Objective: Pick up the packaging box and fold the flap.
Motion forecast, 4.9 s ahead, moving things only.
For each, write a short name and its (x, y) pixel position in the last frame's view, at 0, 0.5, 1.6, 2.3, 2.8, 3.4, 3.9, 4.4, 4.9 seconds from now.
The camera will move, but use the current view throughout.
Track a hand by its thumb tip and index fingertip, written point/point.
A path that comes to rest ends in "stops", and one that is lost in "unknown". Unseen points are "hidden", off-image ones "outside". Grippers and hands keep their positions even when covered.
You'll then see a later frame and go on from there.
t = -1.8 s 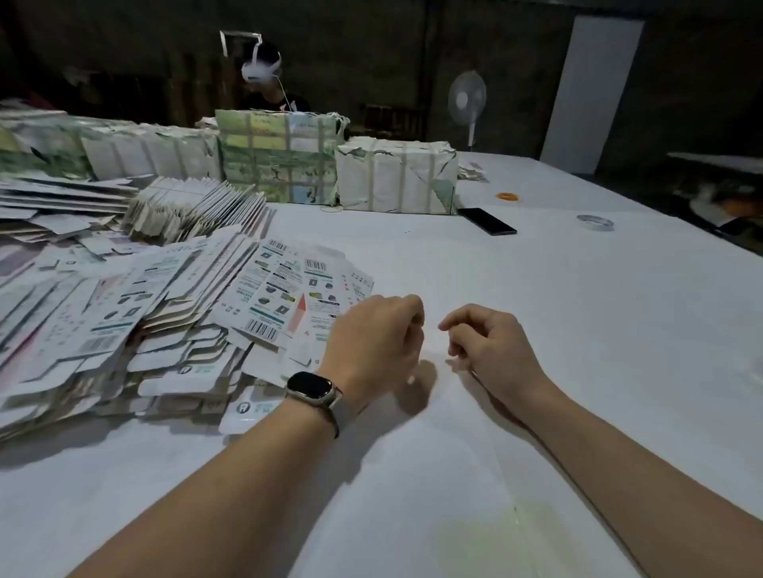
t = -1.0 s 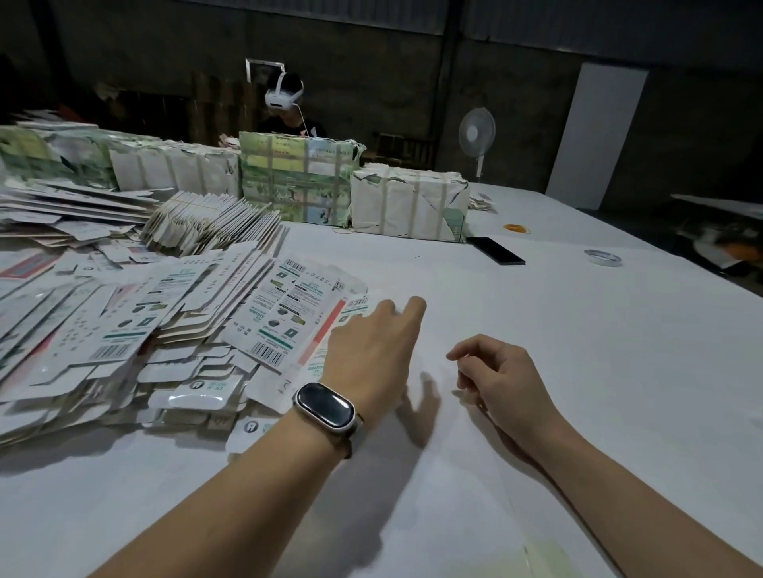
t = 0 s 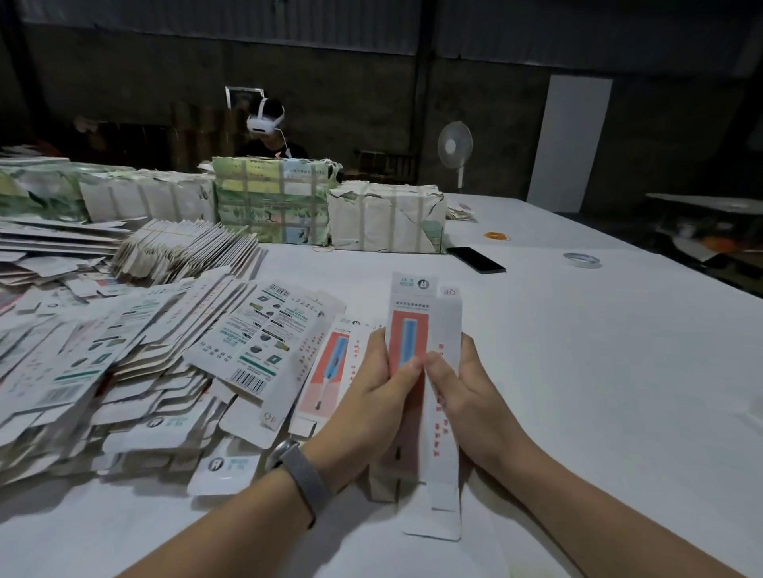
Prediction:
white toothbrush packaging box: (423, 403) (418, 392) (433, 394) (432, 435) (434, 450) (431, 465) (432, 477) (428, 472) (424, 472)
left hand: (422, 350)/(417, 334) (418, 343)/(405, 300) (418, 331)/(432, 326) (409, 339)/(418, 321) (416, 343)/(425, 330) (425, 352)/(428, 336) (435, 364)/(440, 345) (440, 360)/(438, 334) (434, 362)/(438, 341)
right hand: (427, 348)/(424, 330) (425, 344)/(415, 325) (424, 338)/(427, 305) (435, 343)/(423, 331) (439, 345)/(439, 331) (442, 337)/(443, 351) (441, 351)/(438, 354) (446, 346)/(440, 353) (448, 341)/(438, 351)

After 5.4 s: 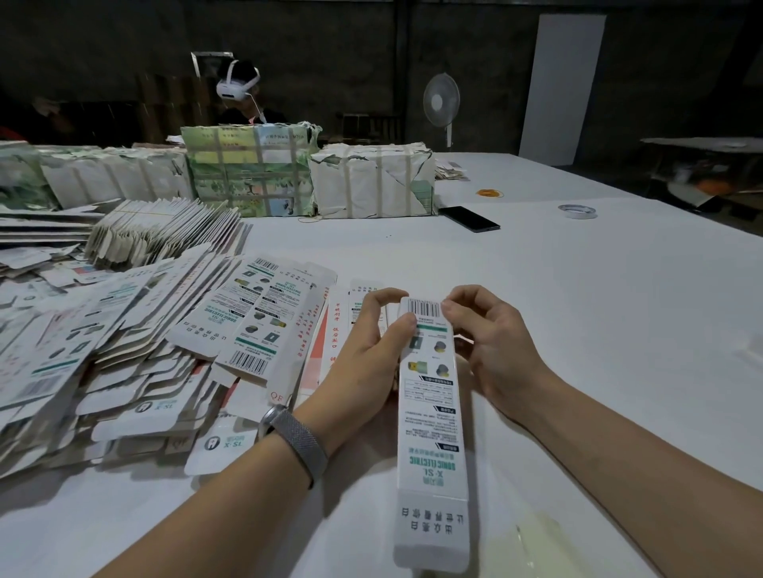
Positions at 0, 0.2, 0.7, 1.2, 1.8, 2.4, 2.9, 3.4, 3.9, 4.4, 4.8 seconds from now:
white toothbrush packaging box: (429, 423) (444, 421) (479, 403) outside outside outside hidden hidden hidden hidden hidden
white toothbrush packaging box: (359, 305) (359, 305) (359, 305) (359, 305) (359, 305) (377, 326) (396, 317) (356, 315) (375, 355) (378, 358) (377, 365)
left hand: (413, 313)/(410, 300) (411, 312)/(408, 304) (418, 309)/(394, 298) (390, 291)/(387, 281) (399, 308)/(417, 306) (352, 308)/(365, 297) (389, 329)/(380, 324) (354, 268)/(364, 257) (359, 299)/(359, 297) (380, 295)/(363, 285) (376, 301)/(369, 290)
right hand: (439, 304)/(445, 312) (439, 301)/(442, 307) (408, 373)/(411, 284) (750, 391)/(745, 336) (686, 336)/(683, 321) (402, 318)/(387, 314) (429, 300)/(418, 293) (416, 290)/(410, 285) (384, 286)/(404, 239) (381, 282)/(397, 238) (372, 287)/(387, 243)

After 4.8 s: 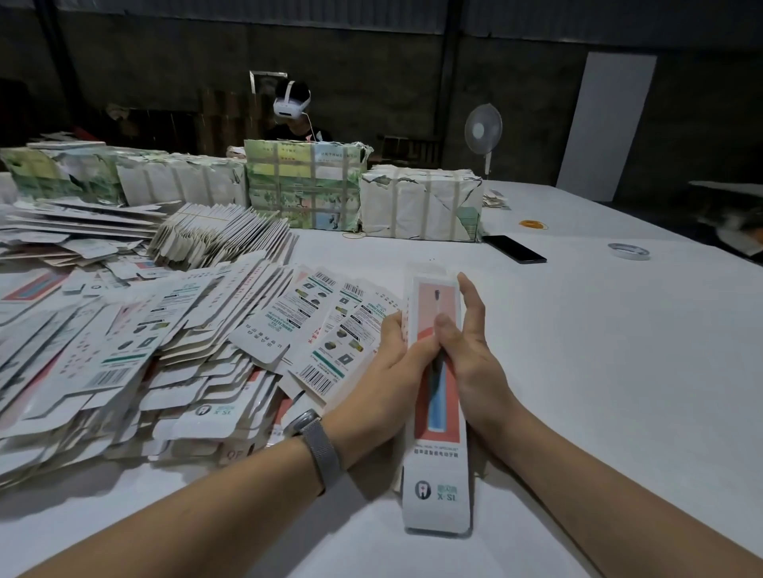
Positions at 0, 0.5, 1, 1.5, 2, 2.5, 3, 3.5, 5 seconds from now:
white toothbrush packaging box: (436, 396) (441, 406) (434, 418) (429, 435) (438, 430) (428, 427) (434, 438) (435, 442) (429, 446)
left hand: (437, 329)/(426, 316) (436, 326)/(438, 335) (417, 325)/(410, 298) (414, 337)/(416, 314) (422, 337)/(418, 313) (417, 328)/(424, 310) (427, 332)/(435, 319) (436, 344)/(435, 318) (438, 353)/(448, 306)
right hand: (436, 315)/(453, 270) (446, 312)/(451, 285) (433, 320)/(436, 298) (434, 321)/(435, 315) (437, 321)/(452, 303) (436, 322)/(437, 305) (436, 323)/(444, 321) (444, 322)/(436, 324) (453, 323)/(447, 324)

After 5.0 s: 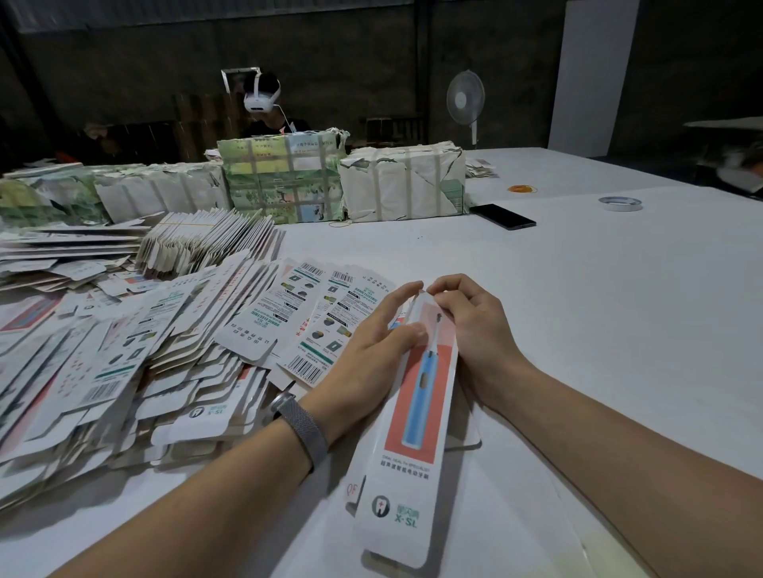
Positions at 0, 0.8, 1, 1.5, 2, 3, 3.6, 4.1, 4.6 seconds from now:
white toothbrush packaging box: (414, 420) (417, 401) (426, 400) (431, 398) (497, 368) outside hidden hidden hidden
white toothbrush packaging box: (464, 424) (464, 424) (464, 424) (464, 424) (464, 424) (464, 424) (395, 364) (410, 380) (383, 360)
left hand: (421, 328)/(428, 281) (403, 316)/(406, 285) (405, 313)/(403, 289) (409, 308)/(404, 281) (400, 294)/(396, 269) (402, 303)/(419, 301) (381, 303)/(396, 318) (396, 328)/(398, 306) (377, 304)/(361, 274)
right hand: (437, 298)/(429, 299) (432, 294)/(425, 285) (426, 291)/(428, 292) (433, 287)/(429, 288) (447, 339)/(461, 291) (698, 332)/(691, 311) (391, 352)/(401, 304) (423, 329)/(431, 277) (449, 285)/(442, 275)

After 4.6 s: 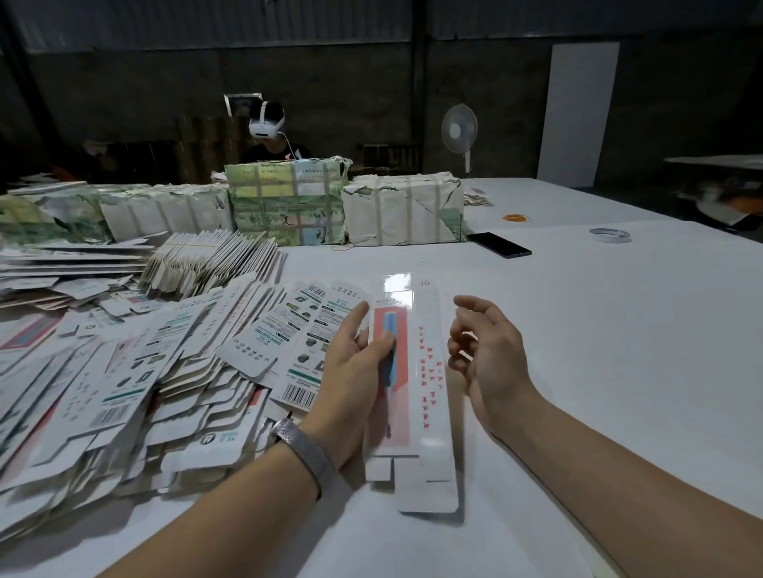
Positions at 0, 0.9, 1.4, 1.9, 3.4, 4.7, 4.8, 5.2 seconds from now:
white toothbrush packaging box: (409, 391) (413, 397) (427, 400) (425, 400) (401, 409) (418, 418) (420, 419) (425, 432)
left hand: (385, 331)/(370, 300) (401, 334)/(417, 316) (417, 321)/(385, 279) (415, 334)/(392, 279) (408, 321)/(455, 347) (385, 316)/(387, 302) (387, 316)/(391, 305) (399, 320)/(403, 311)
right hand: (456, 313)/(449, 304) (433, 316)/(440, 286) (411, 327)/(424, 279) (411, 341)/(418, 285) (432, 295)/(437, 318) (407, 329)/(400, 300) (408, 329)/(402, 299) (417, 328)/(416, 317)

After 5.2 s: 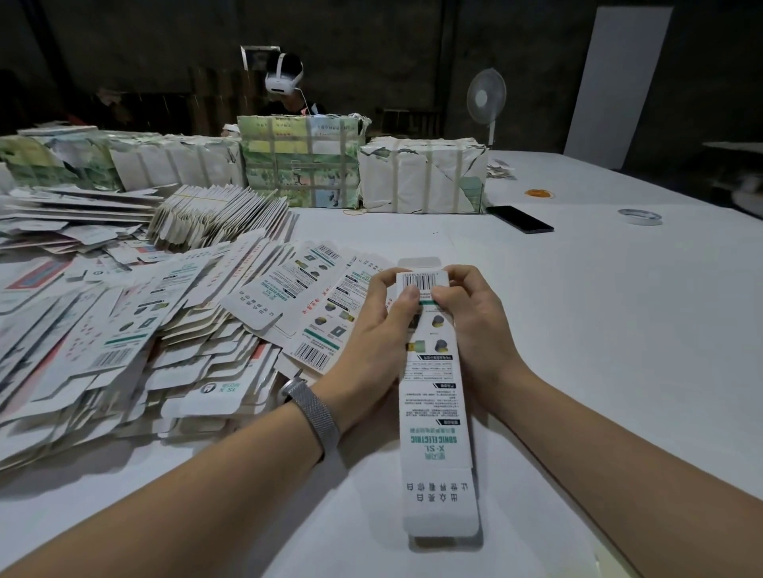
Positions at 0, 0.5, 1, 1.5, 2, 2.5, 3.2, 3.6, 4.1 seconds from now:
white toothbrush packaging box: (432, 399) (430, 398) (429, 400) (435, 410) (428, 409) (430, 411) (422, 415) (426, 401) (433, 395)
left hand: (412, 285)/(417, 275) (408, 286)/(412, 266) (415, 292)/(420, 282) (425, 299)/(429, 286) (432, 296)/(434, 280) (430, 303)/(434, 283) (436, 305)/(439, 279) (422, 296)/(425, 277) (415, 290)/(412, 275)
right hand: (430, 294)/(429, 283) (427, 290)/(438, 269) (426, 296)/(424, 278) (420, 297)/(436, 293) (433, 296)/(440, 299) (436, 292)/(428, 293) (442, 294)/(439, 293) (445, 283)/(431, 278) (428, 282)/(435, 283)

